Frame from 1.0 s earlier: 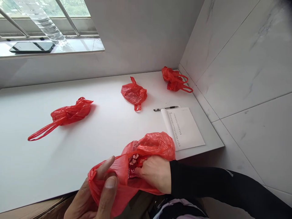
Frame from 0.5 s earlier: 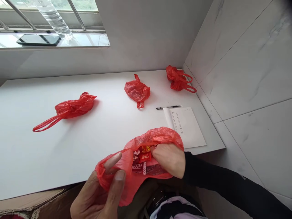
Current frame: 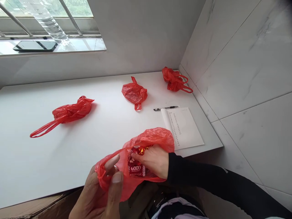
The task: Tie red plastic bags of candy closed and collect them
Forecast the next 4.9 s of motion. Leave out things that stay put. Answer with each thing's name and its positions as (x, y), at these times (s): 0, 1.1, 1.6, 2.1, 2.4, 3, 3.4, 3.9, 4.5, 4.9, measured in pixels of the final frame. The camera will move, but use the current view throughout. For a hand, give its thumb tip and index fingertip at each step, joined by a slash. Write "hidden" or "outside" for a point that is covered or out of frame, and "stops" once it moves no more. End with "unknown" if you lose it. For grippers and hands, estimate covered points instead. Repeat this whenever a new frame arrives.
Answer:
red plastic bag of candy: (136, 161) (127, 199) (129, 216) (126, 213) (130, 198) (127, 191) (124, 189) (126, 188) (122, 178) (128, 178)
left hand: (122, 169)/(116, 159) (133, 163)/(139, 183) (117, 174)/(146, 168) (112, 164)/(148, 164) (126, 152)/(134, 166) (121, 148)/(134, 157) (116, 146)/(137, 148) (111, 146)/(134, 146) (120, 167)/(117, 139) (111, 163)/(114, 166)
right hand: (144, 166)/(136, 158) (148, 156)/(142, 154) unknown

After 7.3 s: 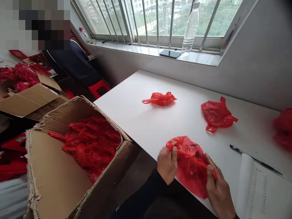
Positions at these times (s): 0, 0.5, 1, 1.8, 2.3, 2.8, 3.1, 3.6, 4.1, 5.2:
red plastic bag of candy: (191, 165) (155, 158) (142, 150) (173, 107) stops
black and clear pen: (255, 160) (255, 160) (255, 160) (247, 142) outside (247, 178) (240, 185) (240, 186) (242, 188) (240, 186)
white notepad: (267, 192) (267, 192) (267, 192) (274, 191) (232, 159) (225, 154) stops
left hand: (177, 150)/(177, 142) (145, 152)/(144, 141) (136, 139)/(133, 131) (250, 191)/(276, 198) (212, 168)/(227, 165) (199, 166)/(210, 158) (201, 167)/(209, 159) (202, 165)/(209, 159) (202, 165)/(209, 157) (199, 162)/(209, 157)
right hand: (208, 167)/(206, 154) (197, 188)/(194, 167) (201, 178)/(196, 168) (258, 145)/(260, 145) outside/(291, 160) (239, 165)/(231, 160) (223, 165)/(222, 162) (222, 166)/(219, 162) stops

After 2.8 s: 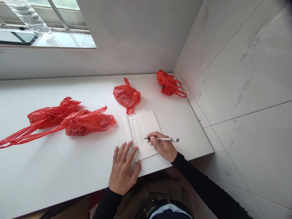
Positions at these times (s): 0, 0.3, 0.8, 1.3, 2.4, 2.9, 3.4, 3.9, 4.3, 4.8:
black and clear pen: (162, 139) (162, 146) stops
right hand: (151, 138)/(148, 137) (146, 145)/(145, 143) stops

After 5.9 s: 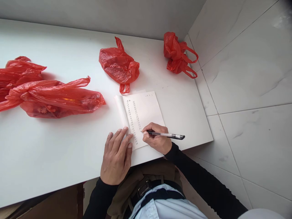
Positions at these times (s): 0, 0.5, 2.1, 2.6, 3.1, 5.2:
red plastic bag of candy: (58, 99) (58, 99) (58, 99) (58, 99) (58, 99) (102, 158)
black and clear pen: (164, 134) (164, 133) (174, 100) stops
left hand: (129, 146)/(133, 136) (129, 145)/(133, 136) (129, 146)/(134, 135) (129, 145)/(132, 135) (128, 147)/(128, 133) unknown

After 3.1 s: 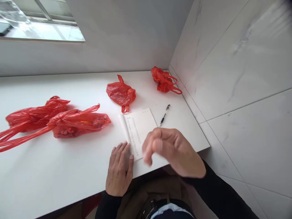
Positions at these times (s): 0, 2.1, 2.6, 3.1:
red plastic bag of candy: (78, 123) (109, 168) (111, 175) (110, 174)
right hand: (153, 142)/(150, 164) (119, 170)/(112, 164) (126, 172)/(122, 158) (131, 163)/(126, 152)

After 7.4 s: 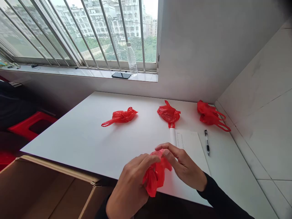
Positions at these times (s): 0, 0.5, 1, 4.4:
red plastic bag of candy: (156, 170) (164, 179) (161, 175) (56, 189)
brown cardboard box with smooth edges: (52, 192) (52, 192) (52, 192) outside
left hand: (149, 175)/(161, 168) (155, 173)/(168, 164) (133, 177)/(137, 177) unknown
right hand: (164, 150)/(156, 149) (162, 162)/(163, 164) (183, 156)/(181, 159) (77, 218)/(110, 187)

